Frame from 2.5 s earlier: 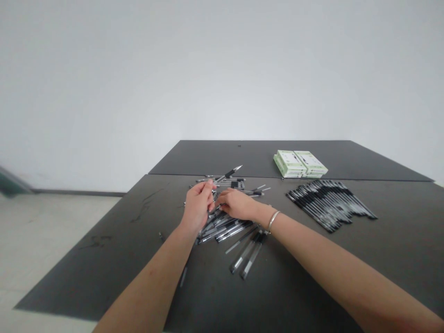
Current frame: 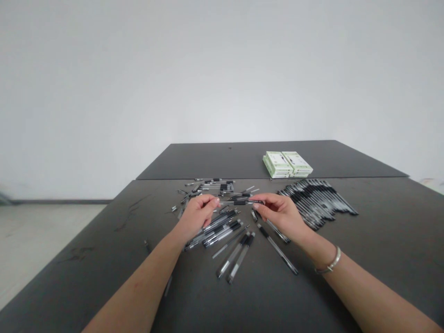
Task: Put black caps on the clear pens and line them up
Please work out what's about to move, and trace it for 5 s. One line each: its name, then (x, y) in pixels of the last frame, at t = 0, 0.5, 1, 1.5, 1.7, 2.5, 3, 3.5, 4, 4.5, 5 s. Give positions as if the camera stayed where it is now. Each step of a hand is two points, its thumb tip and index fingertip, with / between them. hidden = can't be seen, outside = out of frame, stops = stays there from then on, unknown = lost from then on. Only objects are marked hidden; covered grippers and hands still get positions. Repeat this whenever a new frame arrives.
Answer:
clear pen with black grip: (234, 203) (235, 205) (235, 206) (245, 203) (264, 191) (280, 203) (278, 203) hidden hidden hidden hidden
black pen cap: (257, 202) (254, 205) (254, 205) (259, 196) (279, 181) (275, 199) (274, 198) hidden hidden hidden hidden
clear pen barrel with black grip: (273, 228) (273, 228) (273, 228) (273, 228) (273, 228) (273, 228) (273, 228) (273, 228) (261, 227) (222, 210) (201, 190)
left hand: (218, 199)/(219, 208) (220, 201)/(220, 211) (222, 202)/(221, 211) (234, 212)/(235, 215) (228, 208)/(230, 209) (214, 197)/(216, 198) (213, 196)/(215, 197) (214, 197)/(216, 198) (219, 200)/(221, 202) (231, 212)/(230, 215) (210, 195)/(211, 201)
right hand: (253, 207)/(249, 201) (251, 208)/(246, 203) (250, 207)/(246, 203) (255, 199)/(253, 198) (273, 183)/(271, 187) (280, 207)/(285, 208) (278, 205)/(280, 206) (261, 220)/(265, 219) (249, 213)/(256, 220) (225, 199)/(232, 207) (231, 199)/(228, 201)

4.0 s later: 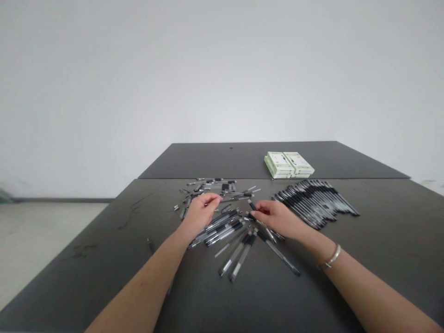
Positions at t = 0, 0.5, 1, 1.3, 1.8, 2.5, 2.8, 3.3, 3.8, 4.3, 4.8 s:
clear pen barrel with black grip: (264, 227) (230, 208) (209, 189) (210, 188) (210, 188) (224, 199) (229, 203) (230, 203) (230, 202) (233, 207) (227, 197)
thin black ink refill: hidden hidden hidden hidden (236, 196) (254, 194) (263, 191) (273, 184) (264, 189) (244, 201) hidden
left hand: (221, 199)/(223, 201) (233, 212)/(233, 215) (212, 195)/(213, 200) (213, 195)/(213, 200) (212, 193)/(216, 197) (220, 202)/(225, 203) (224, 205)/(229, 209) (223, 205)/(228, 209) (222, 205)/(228, 209) (229, 210)/(233, 214) (223, 203)/(227, 206)
right hand: (251, 213)/(258, 219) (228, 199)/(234, 206) (233, 199)/(230, 200) (231, 201)/(231, 202) (242, 199)/(239, 199) (255, 198)/(253, 196) (261, 189)/(262, 193) (276, 180)/(275, 183) (268, 185)/(266, 187) (261, 190)/(254, 191) (259, 190)/(251, 194)

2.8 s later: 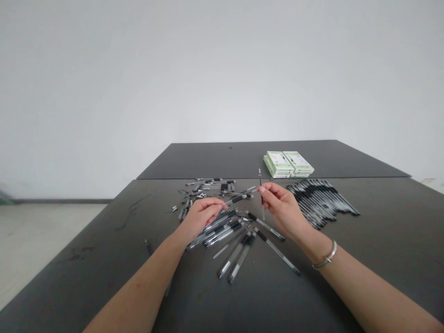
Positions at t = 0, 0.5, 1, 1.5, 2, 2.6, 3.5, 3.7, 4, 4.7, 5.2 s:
clear pen barrel with black grip: (227, 203) (228, 203) (228, 203) (231, 207) (225, 197) (207, 189) (215, 193) (217, 196) (226, 199) (232, 209) (232, 210)
thin black ink refill: (262, 191) (271, 184) (262, 189) (243, 202) hidden hidden hidden hidden hidden hidden hidden
small silver pen tip: hidden hidden hidden hidden hidden hidden (224, 200) (240, 199) (257, 196) (259, 202) (259, 202)
left hand: (222, 205)/(227, 209) (221, 206)/(226, 210) (220, 205)/(226, 209) (227, 211)/(231, 214) (221, 204)/(225, 206) (207, 194)/(210, 197) (212, 199)/(215, 199) (213, 201)/(218, 201) (219, 204)/(223, 206) (224, 212)/(229, 216) (225, 213)/(230, 218)
right hand: (259, 189)/(260, 193) (274, 180)/(273, 183) (266, 185)/(264, 187) (259, 190)/(252, 191) (258, 190)/(250, 194) (218, 209)/(216, 208) (229, 203)/(223, 205) (242, 200)/(239, 202) (257, 193)/(256, 195) (259, 205)/(257, 200) (260, 205)/(259, 201)

